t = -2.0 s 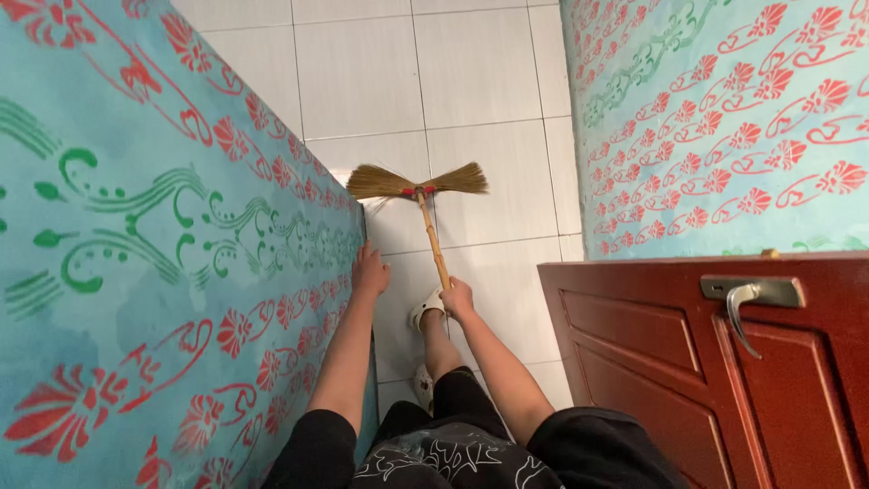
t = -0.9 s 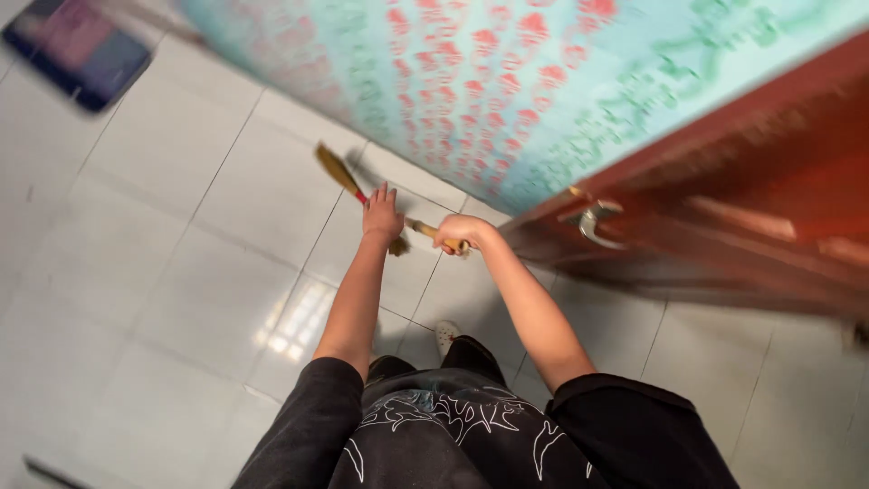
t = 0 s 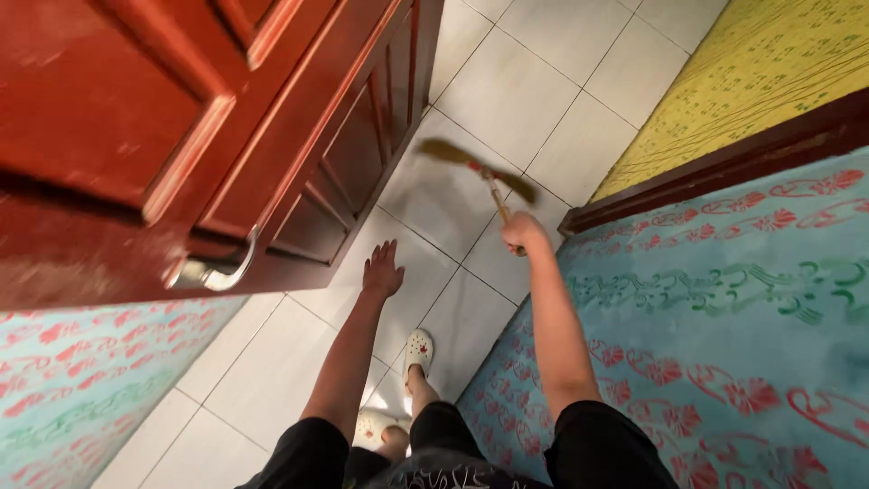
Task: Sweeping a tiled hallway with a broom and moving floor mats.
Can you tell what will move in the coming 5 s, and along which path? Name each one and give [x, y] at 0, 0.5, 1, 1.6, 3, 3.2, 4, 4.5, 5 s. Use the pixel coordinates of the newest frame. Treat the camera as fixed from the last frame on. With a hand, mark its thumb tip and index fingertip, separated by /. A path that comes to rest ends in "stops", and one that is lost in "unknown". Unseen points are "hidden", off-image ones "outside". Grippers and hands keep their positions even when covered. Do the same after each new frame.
straw broom with bamboo handle: [489, 181] [461, 183] [397, 278] [311, 420] [244, 485] [308, 417] [278, 441] outside outside
left hand: [404, 270]/[396, 239] [404, 274]/[396, 247] [348, 347]/[340, 317] [286, 444]/[272, 414] outside outside outside outside outside
right hand: [508, 236]/[508, 243] [461, 255]/[463, 247] [401, 357]/[409, 341] outside/[337, 486] outside [314, 468]/[317, 469] outside outside outside

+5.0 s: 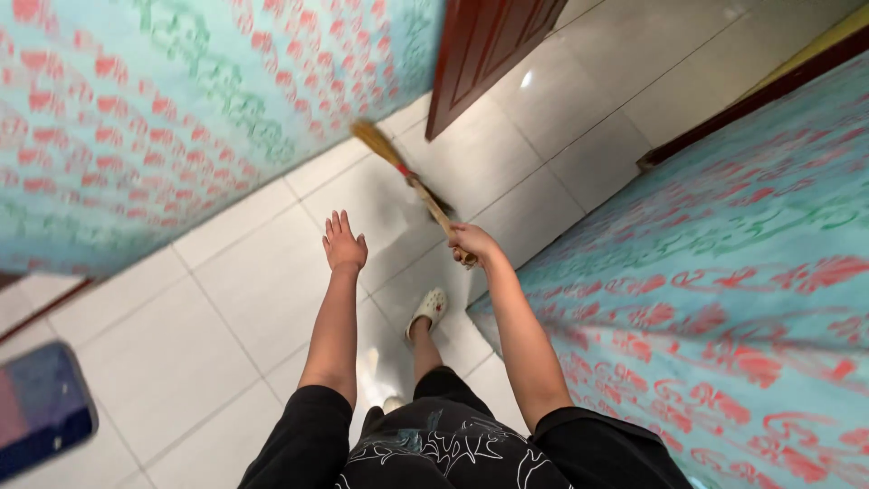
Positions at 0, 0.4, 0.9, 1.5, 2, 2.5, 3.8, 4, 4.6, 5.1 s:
straw broom with bamboo handle: [418, 189] [507, 98] [511, 89] [490, 51] [551, 89] [614, 104] [592, 40] outside outside [516, 27]
red-brown wooden door with silver handle: [486, 48] [486, 48] outside outside outside outside outside stops
left hand: [362, 232]/[341, 205] [424, 98]/[409, 61] outside outside [605, 9]/outside [672, 41]/outside outside outside [530, 24]/[520, 4] [484, 38]/[469, 20]
right hand: [447, 241]/[444, 226] [516, 64]/[501, 101] outside/[550, 12] outside/[560, 28] [614, 22]/[593, 61] [674, 56]/[654, 88] outside/[593, 13] outside outside/[620, 1] [526, 50]/[528, 49]

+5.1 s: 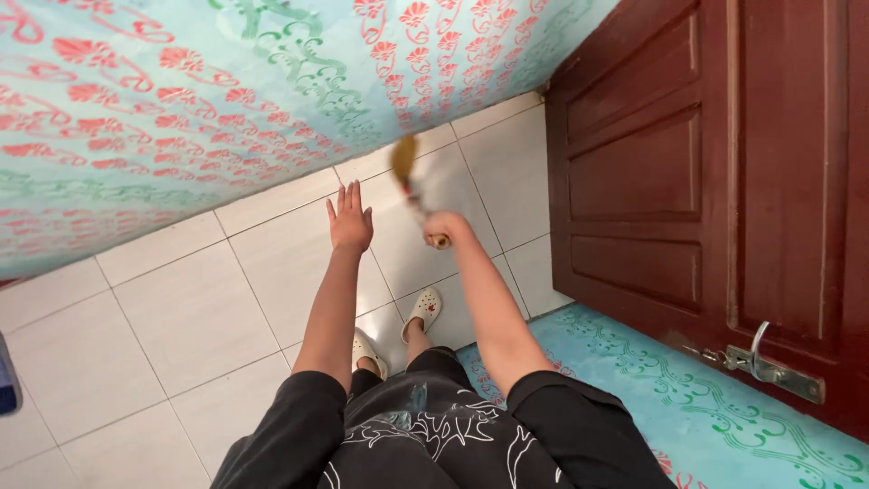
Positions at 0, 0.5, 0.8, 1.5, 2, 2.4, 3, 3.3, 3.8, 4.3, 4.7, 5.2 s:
straw broom with bamboo handle: [414, 201] [406, 203] [522, 157] [207, 296] [196, 355] [5, 455] [71, 407] outside [38, 381] outside outside outside
left hand: [370, 208]/[355, 180] [369, 202]/[353, 171] [414, 193]/[405, 160] [255, 309]/[237, 300] [184, 410]/[171, 408] [145, 426]/[131, 427] [124, 432]/[119, 434] [87, 402]/[79, 406] [70, 428]/[53, 440] outside outside outside
right hand: [419, 236]/[423, 232] [463, 198]/[466, 198] [504, 189]/[512, 189] [285, 282]/[280, 278] [231, 385]/[230, 381] [122, 408]/[118, 399] [132, 386]/[136, 383] [42, 365]/[40, 363] [94, 373]/[96, 369] outside outside outside

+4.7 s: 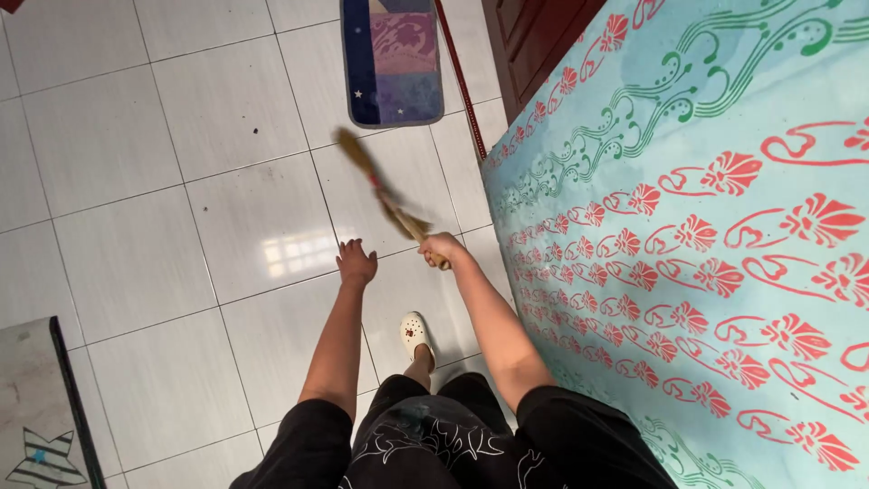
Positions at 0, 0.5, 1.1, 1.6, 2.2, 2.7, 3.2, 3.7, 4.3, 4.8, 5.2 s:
straw broom with bamboo handle: [387, 201] [470, 155] [356, 50] [444, 40] outside outside outside outside outside outside outside
left hand: [376, 252]/[359, 236] [374, 205]/[359, 193] [375, 111]/[364, 103] [359, 45]/[350, 40] outside outside outside outside outside outside outside
right hand: [420, 250]/[424, 247] [470, 206]/[474, 209] [424, 103]/[425, 102] [443, 79]/[445, 78] outside outside outside outside outside outside outside

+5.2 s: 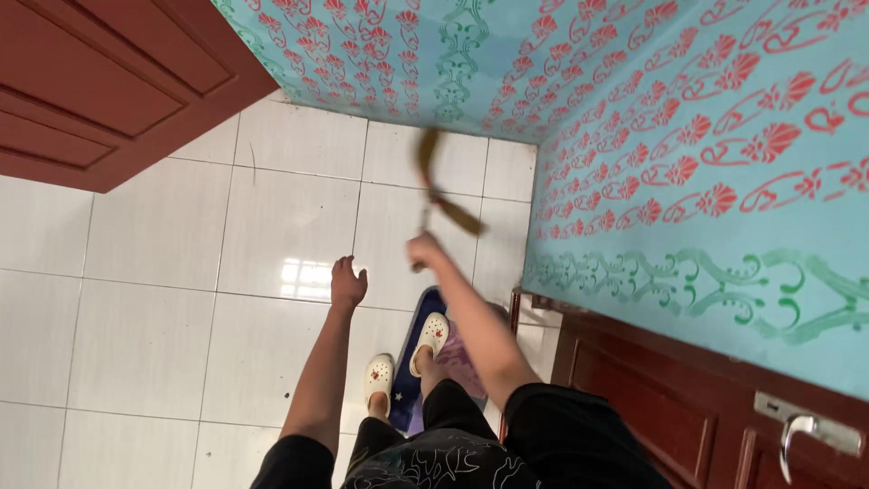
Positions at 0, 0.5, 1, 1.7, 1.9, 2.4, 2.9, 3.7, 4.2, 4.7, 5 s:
straw broom with bamboo handle: [429, 204] [371, 173] [384, 275] [483, 326] [477, 342] [474, 325] [460, 333] [446, 348] [477, 368] [522, 452] [509, 445]
navy, pink and purple floor mat: [448, 360] [448, 360] [448, 360] [448, 360] [448, 360] [448, 360] [448, 360] [454, 355] [441, 404] [398, 417] [381, 477]
left hand: [365, 268]/[352, 251] [366, 252]/[357, 238] [326, 321]/[320, 310] [365, 390]/[360, 375] [387, 423]/[380, 406] [427, 443]/[422, 421] [399, 397]/[391, 380] [412, 414]/[406, 415] [433, 429]/[428, 424] [374, 459]/[375, 451] [354, 475]/[355, 467]
right hand: [413, 256]/[415, 255] [419, 258]/[418, 249] [374, 338]/[374, 332] [453, 423]/[459, 400] [465, 435]/[468, 419] [473, 449]/[485, 423] [452, 394]/[460, 388] [430, 422]/[436, 420] [440, 486]/[443, 486] outside outside

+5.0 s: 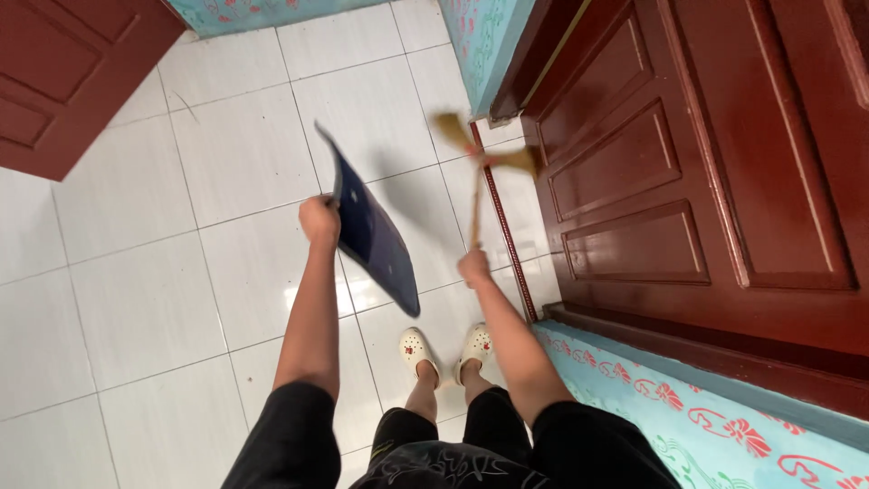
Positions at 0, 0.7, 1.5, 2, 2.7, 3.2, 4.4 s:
straw broom with bamboo handle: [479, 174] [439, 147] [405, 201] [442, 360] [514, 358] [349, 432] [435, 411]
navy, pink and purple floor mat: [372, 231] [346, 275] [356, 310] [391, 426] outside outside [333, 481]
left hand: [334, 203]/[333, 198] [335, 254]/[330, 252] [337, 297]/[336, 295] [341, 412]/[340, 408] outside outside outside
right hand: [460, 257]/[469, 250] [449, 246]/[449, 229] [457, 310]/[456, 287] [438, 424]/[438, 427] [495, 453]/[505, 436] outside/[418, 479] outside/[472, 485]

